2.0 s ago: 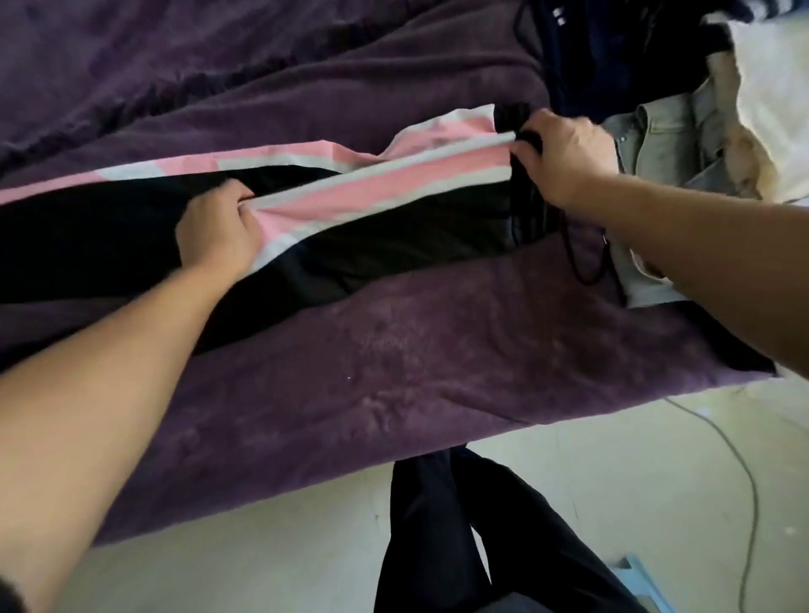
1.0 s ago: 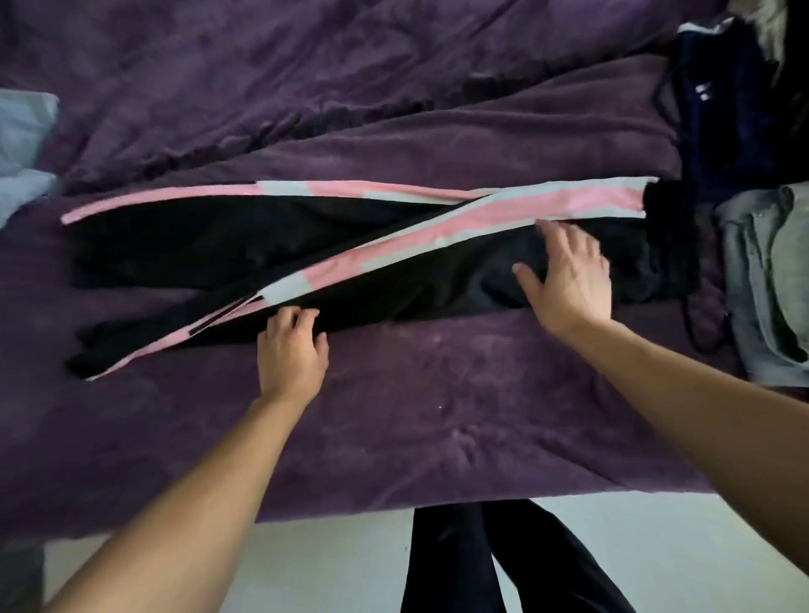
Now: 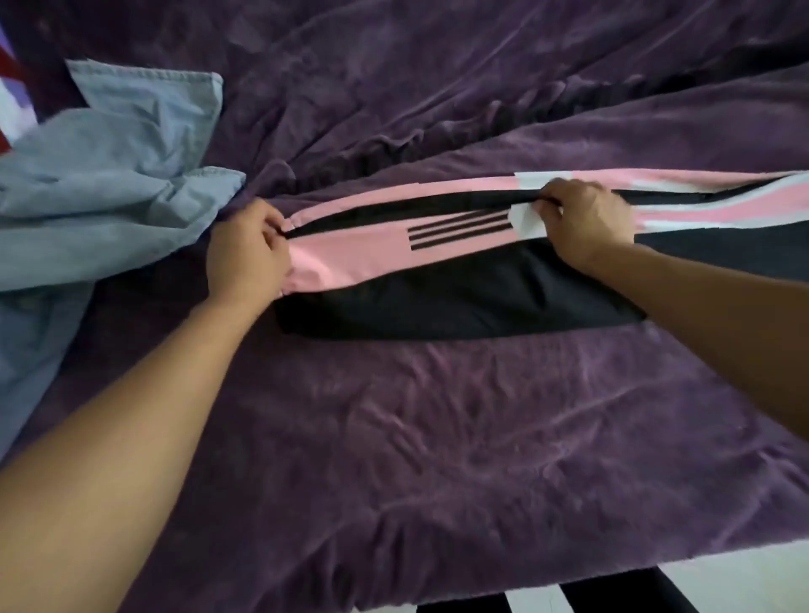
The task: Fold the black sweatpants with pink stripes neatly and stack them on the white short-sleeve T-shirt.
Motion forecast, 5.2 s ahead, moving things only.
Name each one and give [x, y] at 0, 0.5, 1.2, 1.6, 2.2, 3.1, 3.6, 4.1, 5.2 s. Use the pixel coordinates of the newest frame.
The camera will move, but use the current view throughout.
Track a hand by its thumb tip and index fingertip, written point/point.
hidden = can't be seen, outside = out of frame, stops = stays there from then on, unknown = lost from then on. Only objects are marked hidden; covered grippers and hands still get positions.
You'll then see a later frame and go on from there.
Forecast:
black sweatpants with pink stripes: [594, 265] [601, 254] [772, 242] [737, 254] [698, 238] [603, 263] [738, 371] outside outside
left hand: [272, 239]/[280, 222] [324, 233]/[303, 215] [783, 224]/[763, 190] [725, 266]/[706, 229] [491, 259]/[478, 250] [555, 225]/[534, 178] [661, 349]/[662, 336] outside outside
right hand: [543, 199]/[542, 193] [517, 252]/[531, 211] outside outside [663, 207]/[696, 181] [662, 224]/[713, 173] outside outside outside

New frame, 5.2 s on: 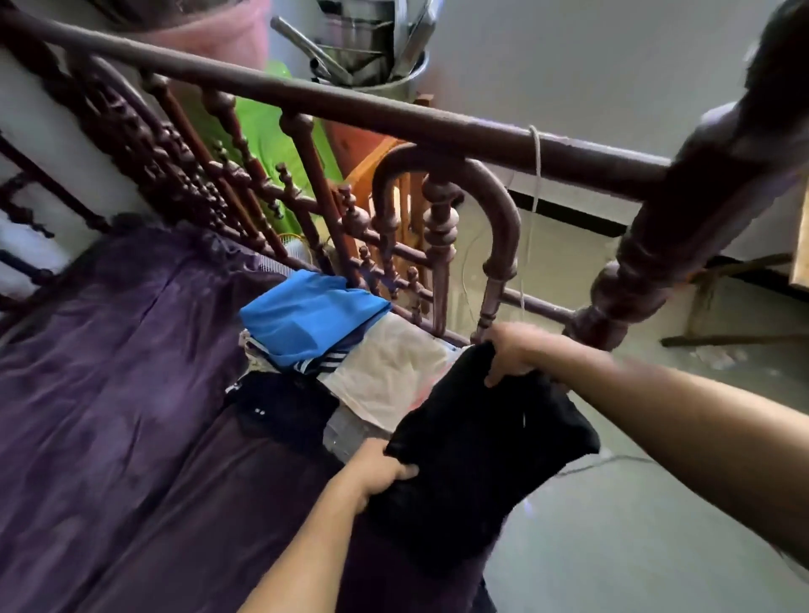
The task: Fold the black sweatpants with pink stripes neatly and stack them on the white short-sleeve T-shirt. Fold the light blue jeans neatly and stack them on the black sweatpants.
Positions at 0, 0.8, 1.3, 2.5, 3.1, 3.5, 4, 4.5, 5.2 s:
black sweatpants with pink stripes: [474, 449] [472, 429] stops
left hand: [419, 473]/[413, 463] [416, 475]/[402, 437] outside unknown
right hand: [484, 384]/[488, 349] [461, 398]/[459, 363] [356, 611]/[350, 568] unknown

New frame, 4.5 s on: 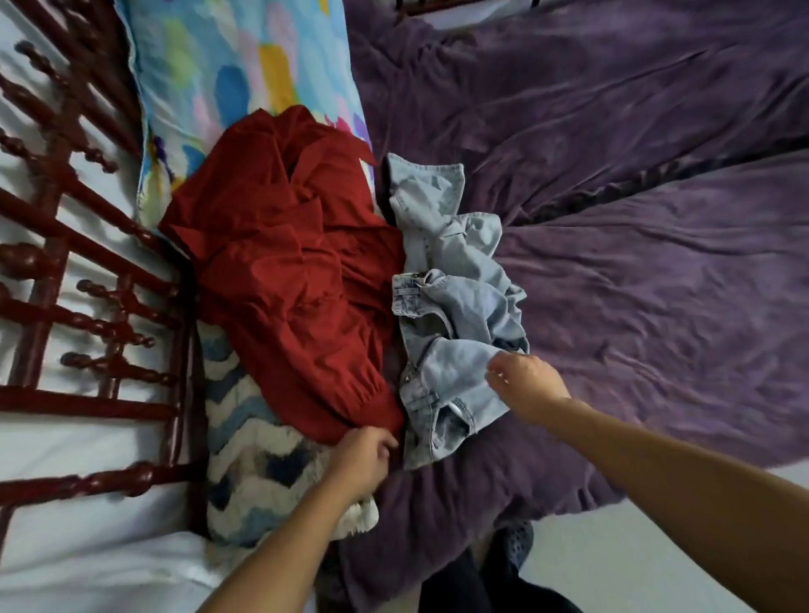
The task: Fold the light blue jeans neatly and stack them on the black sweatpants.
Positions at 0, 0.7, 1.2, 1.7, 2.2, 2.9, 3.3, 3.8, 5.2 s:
light blue jeans: [455, 316] [467, 332] [550, 327] [698, 329] [797, 286] outside outside [802, 324] outside
left hand: [380, 452]/[396, 446] [432, 321]/[439, 308] [645, 305]/[681, 206] outside outside outside outside [779, 251]/[756, 243] [646, 265]/[633, 280]
right hand: [486, 372]/[491, 369] [632, 407]/[640, 424] [779, 410]/outside outside outside outside outside outside [786, 266]/[774, 277]

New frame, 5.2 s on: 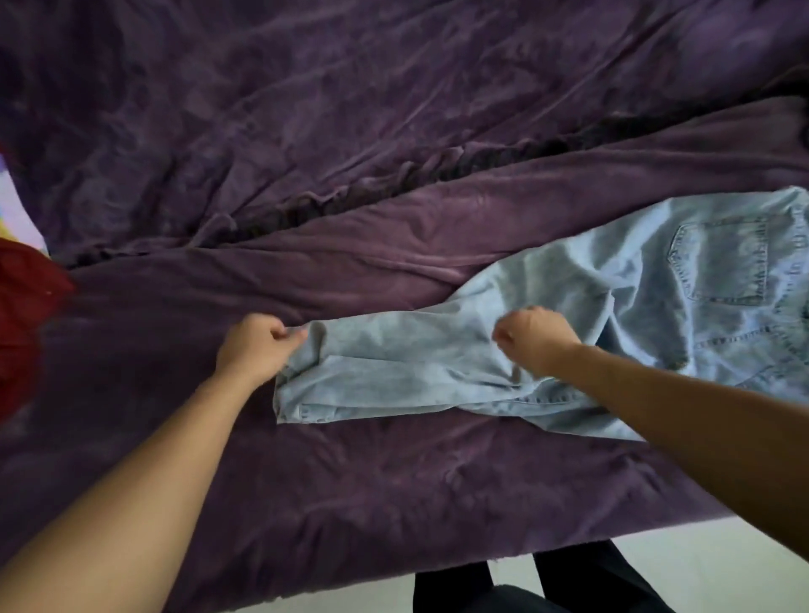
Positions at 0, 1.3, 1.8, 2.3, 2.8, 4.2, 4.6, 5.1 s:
light blue jeans: [569, 329] [532, 297] [538, 303] [539, 320] [544, 333] [598, 352] [597, 356] [530, 322]
left hand: [309, 331]/[286, 352] [291, 281]/[268, 284] [337, 389]/[342, 372] [293, 389]/[298, 379] [515, 447]/[520, 415] [491, 456]/[503, 449] [463, 482]/[461, 467] [309, 400]/[279, 383]
right hand: [504, 333]/[499, 341] [446, 378]/[450, 359] [475, 384]/[471, 375] [573, 403]/[574, 403] [691, 460]/[698, 420] [774, 439]/[783, 448] [715, 440]/[701, 432] [484, 458]/[485, 411]

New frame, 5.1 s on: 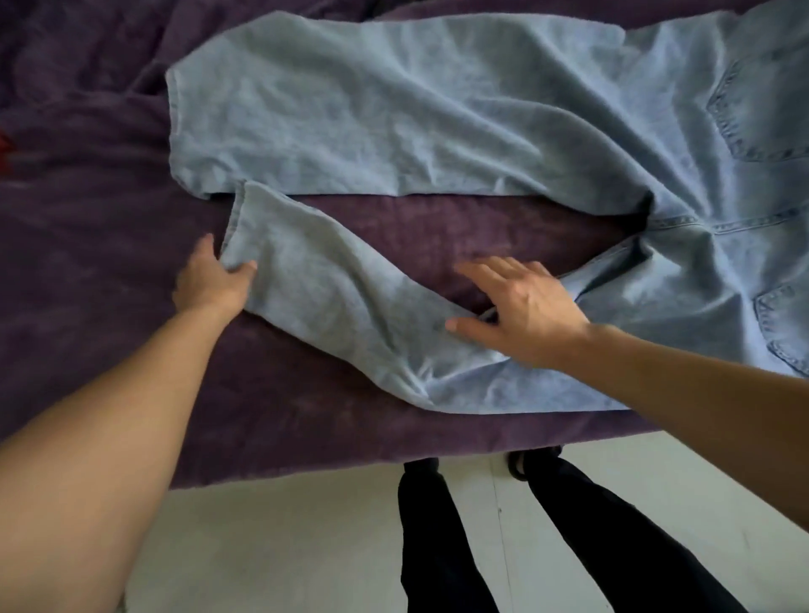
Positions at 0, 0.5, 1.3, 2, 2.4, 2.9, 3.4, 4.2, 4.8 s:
light blue jeans: [531, 190] [489, 210] [503, 215] [634, 215] [636, 114] [590, 112] [534, 121] [432, 102] [433, 99]
left hand: [251, 265]/[219, 247] [104, 315]/[94, 313] [535, 347]/[534, 334] [595, 338]/[596, 337] [573, 39]/[566, 42] [567, 100]/[552, 87] [334, 323]/[299, 273] [153, 25]/[145, 52] [202, 86]/[194, 110]
right hand: [450, 322]/[458, 271] [337, 212]/[340, 185] outside outside outside [780, 94]/[790, 51] [576, 135]/[563, 123] [404, 33]/outside [370, 46]/outside

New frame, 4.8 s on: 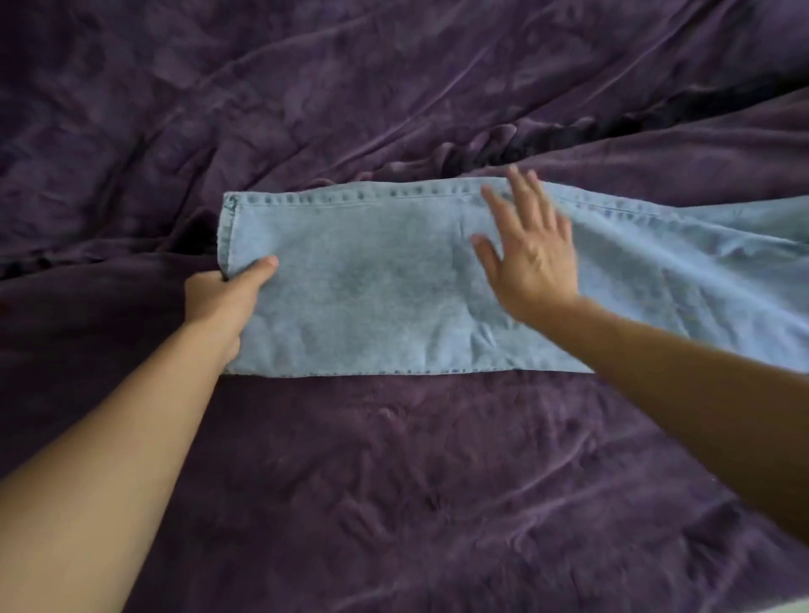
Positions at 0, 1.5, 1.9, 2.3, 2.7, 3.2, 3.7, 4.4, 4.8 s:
light blue jeans: [531, 278] [710, 291] outside [652, 281] [605, 293] [618, 294] [762, 376] outside outside
left hand: [275, 256]/[260, 276] [713, 309]/[684, 257] [587, 245]/[562, 229] [443, 266]/[430, 242] [563, 288]/[558, 241] [571, 247]/[539, 187] [680, 330]/[686, 301] outside outside
right hand: [476, 234]/[489, 187] outside outside [602, 300]/[585, 264] [644, 281]/[659, 233] [640, 239]/[654, 179] outside unknown

